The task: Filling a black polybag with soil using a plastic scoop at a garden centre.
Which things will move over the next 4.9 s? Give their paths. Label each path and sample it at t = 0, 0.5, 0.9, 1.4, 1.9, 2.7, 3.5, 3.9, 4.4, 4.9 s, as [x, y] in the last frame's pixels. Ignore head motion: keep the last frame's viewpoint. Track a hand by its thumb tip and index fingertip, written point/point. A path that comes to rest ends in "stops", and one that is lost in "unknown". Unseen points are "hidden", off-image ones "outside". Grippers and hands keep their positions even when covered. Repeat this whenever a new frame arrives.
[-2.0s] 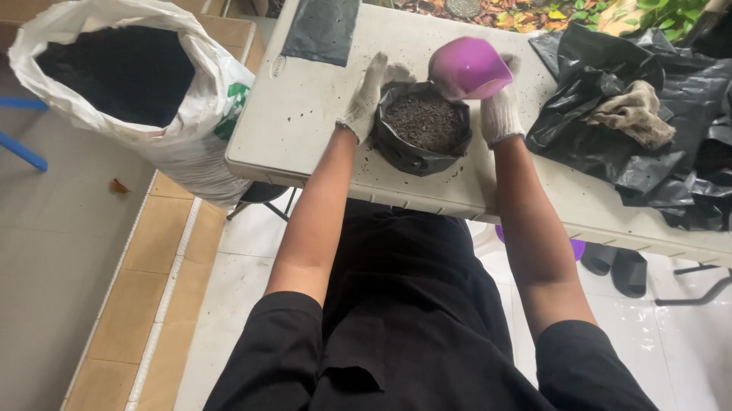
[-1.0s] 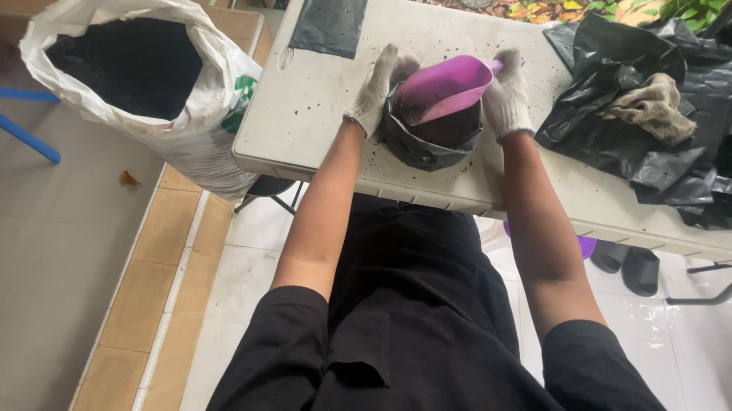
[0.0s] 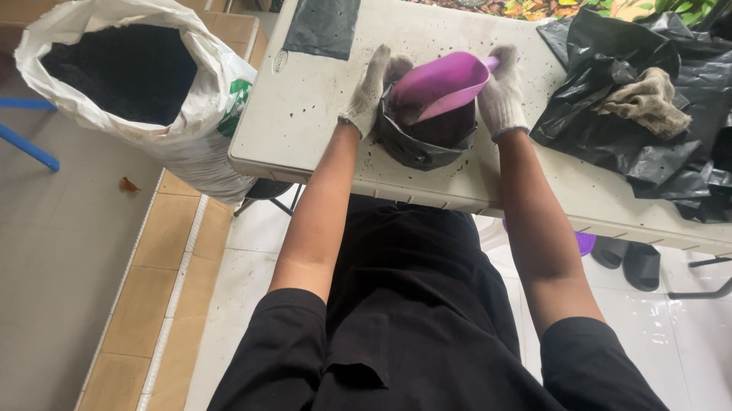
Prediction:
purple plastic scoop: [444, 86] [452, 74] [447, 80] [451, 78] [470, 59] [452, 80] [448, 98] [474, 69] [468, 64] [472, 60]
left hand: [382, 49]/[388, 44] [380, 52]/[391, 48] [381, 46]/[416, 66] [384, 47]/[417, 71] [380, 55]/[388, 44] [385, 46]/[416, 69] [385, 47]/[418, 68] [377, 52]/[386, 43] stops
right hand: [478, 64]/[490, 61] [485, 60]/[497, 58] [506, 63]/[502, 57] [516, 54]/[524, 62] [517, 56]/[516, 56] [496, 63]/[501, 53] [493, 71]/[489, 66] [510, 63]/[513, 53] [511, 55]/[515, 53] [518, 51]/[517, 53]

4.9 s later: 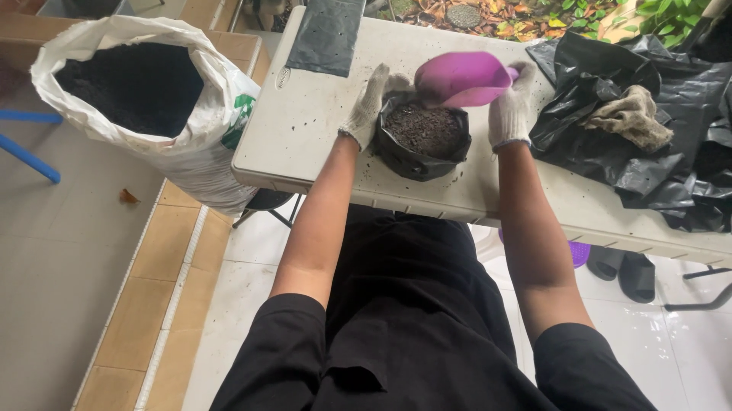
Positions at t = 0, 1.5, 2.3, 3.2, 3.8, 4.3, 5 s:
purple plastic scoop: [464, 79] [442, 109] [440, 107] [463, 77] [442, 103] [439, 102] [440, 97]
left hand: [378, 70]/[386, 61] [378, 71]/[385, 63] [384, 66]/[413, 88] [382, 66]/[390, 63] [384, 65]/[410, 84] [384, 65]/[412, 86] [385, 65]/[412, 79]
right hand: [508, 70]/[506, 72] [484, 83]/[488, 82] [485, 85]/[484, 84] [504, 75]/[500, 76] [481, 86]/[490, 75] [477, 86]/[485, 81] [476, 80]/[493, 75]

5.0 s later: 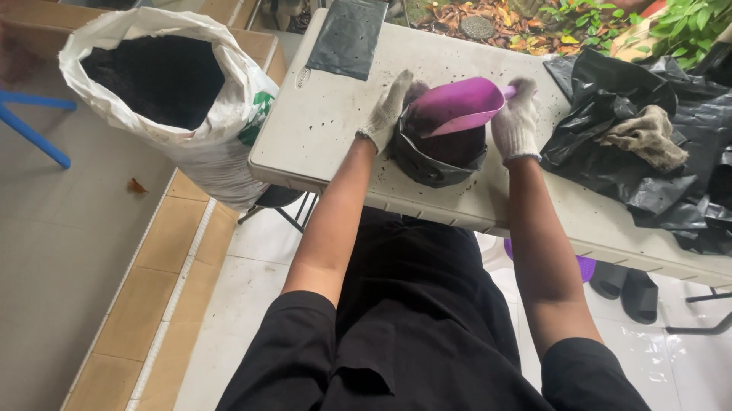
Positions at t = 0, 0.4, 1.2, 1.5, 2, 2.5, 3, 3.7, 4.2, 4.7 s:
purple plastic scoop: [457, 106] [459, 107] [494, 82] [461, 108] [454, 114] [454, 112] [451, 119] [471, 111] [477, 102] [482, 102]
left hand: [406, 71]/[432, 86] [406, 70]/[432, 91] [404, 76]/[414, 67] [406, 72]/[432, 91] [410, 72]/[431, 92] [409, 73]/[432, 88] [409, 74]/[433, 92] [405, 76]/[411, 68] stops
right hand: [495, 91]/[512, 87] [512, 90]/[510, 89] [521, 85]/[527, 84] [502, 95]/[513, 90] [492, 97]/[504, 97] [492, 95]/[501, 97] [480, 103]/[493, 98] [500, 96]/[512, 88] [511, 92]/[519, 87] [514, 89]/[525, 86]

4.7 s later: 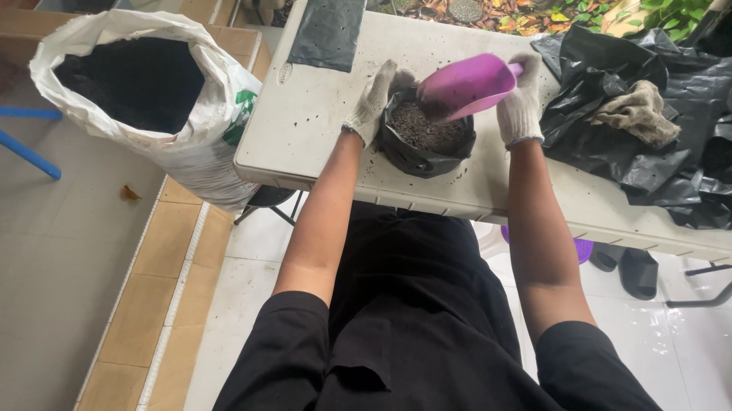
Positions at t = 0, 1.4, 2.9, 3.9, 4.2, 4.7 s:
purple plastic scoop: [467, 88] [461, 97] [472, 71] [438, 102] [465, 78] [465, 83]
left hand: [386, 66]/[393, 58] [389, 65]/[414, 80] [384, 68]/[392, 60] [387, 62]/[412, 83] [387, 63]/[413, 80] [389, 66]/[393, 60]
right hand: [499, 72]/[510, 68] [501, 80]/[508, 73] [505, 70]/[510, 71] [484, 83]/[485, 74] [510, 72]/[508, 70] [498, 79]/[507, 67]

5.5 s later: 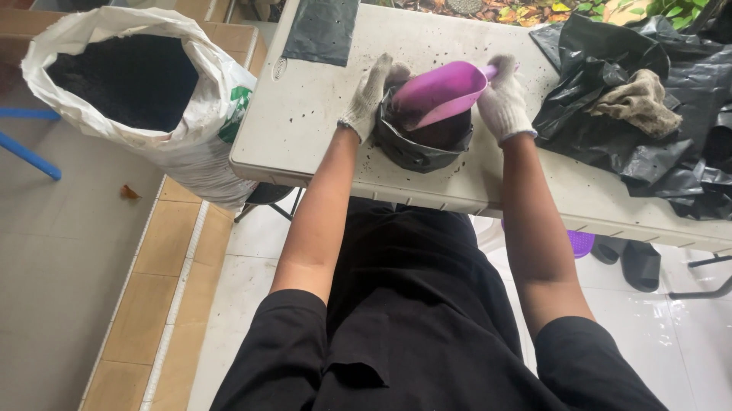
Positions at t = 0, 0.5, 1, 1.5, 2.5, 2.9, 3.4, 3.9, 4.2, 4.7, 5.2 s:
purple plastic scoop: [441, 94] [437, 92] [442, 87] [440, 93] [446, 81] [458, 68] [440, 92] [456, 72] [441, 92] [432, 102] [451, 107]
left hand: [385, 56]/[411, 72] [383, 53]/[410, 74] [381, 54]/[409, 76] [383, 55]/[409, 68] [381, 58]/[411, 71] [378, 59]/[386, 51] [385, 53]/[414, 71] [381, 62]/[393, 55] [385, 55]/[409, 66] [387, 55]/[413, 74] [415, 85]/[417, 86]
right hand: [489, 71]/[493, 70] [476, 71]/[487, 69] [487, 71]/[493, 62] [488, 68]/[491, 71] [475, 73]/[483, 69] [497, 68]/[502, 57] [485, 71]/[487, 73] [482, 62]/[494, 62] [480, 76]/[488, 68] [473, 79]/[475, 78] [490, 90]/[495, 69]

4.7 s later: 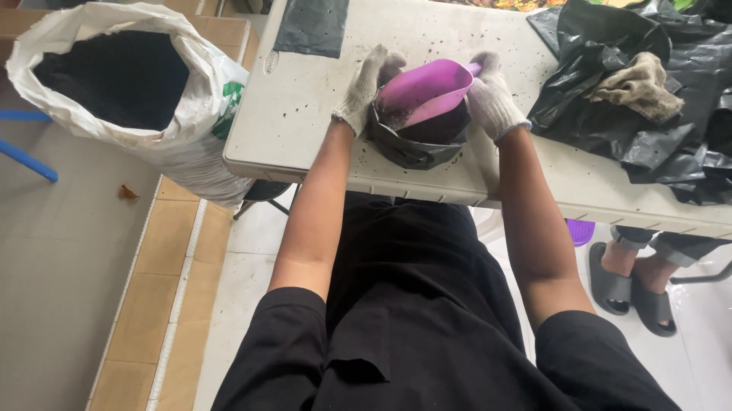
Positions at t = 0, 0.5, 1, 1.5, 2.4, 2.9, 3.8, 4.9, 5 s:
purple plastic scoop: [427, 94] [446, 98] [467, 65] [469, 57] [429, 78] [438, 67] [421, 80] [425, 29] [413, 4]
black polybag filled with soil: [417, 128] [422, 134] [420, 133] [411, 108] [410, 115] [409, 112] [410, 115] [406, 105] [406, 105]
left hand: [379, 46]/[407, 66] [409, 77]/[411, 77] [395, 89]/[402, 79] [374, 89]/[374, 87] [357, 89]/[359, 93] [356, 76]/[362, 78] [354, 79]/[376, 69] [310, 78]/[332, 66] [260, 73]/[289, 63]
right hand: [468, 69]/[470, 68] [485, 80]/[490, 59] [506, 58]/[516, 45] [527, 49]/[526, 47] [495, 71]/[492, 52] [503, 64]/[498, 51] [487, 82]/[475, 62] [492, 28]/[494, 39] [450, 17]/[461, 32]

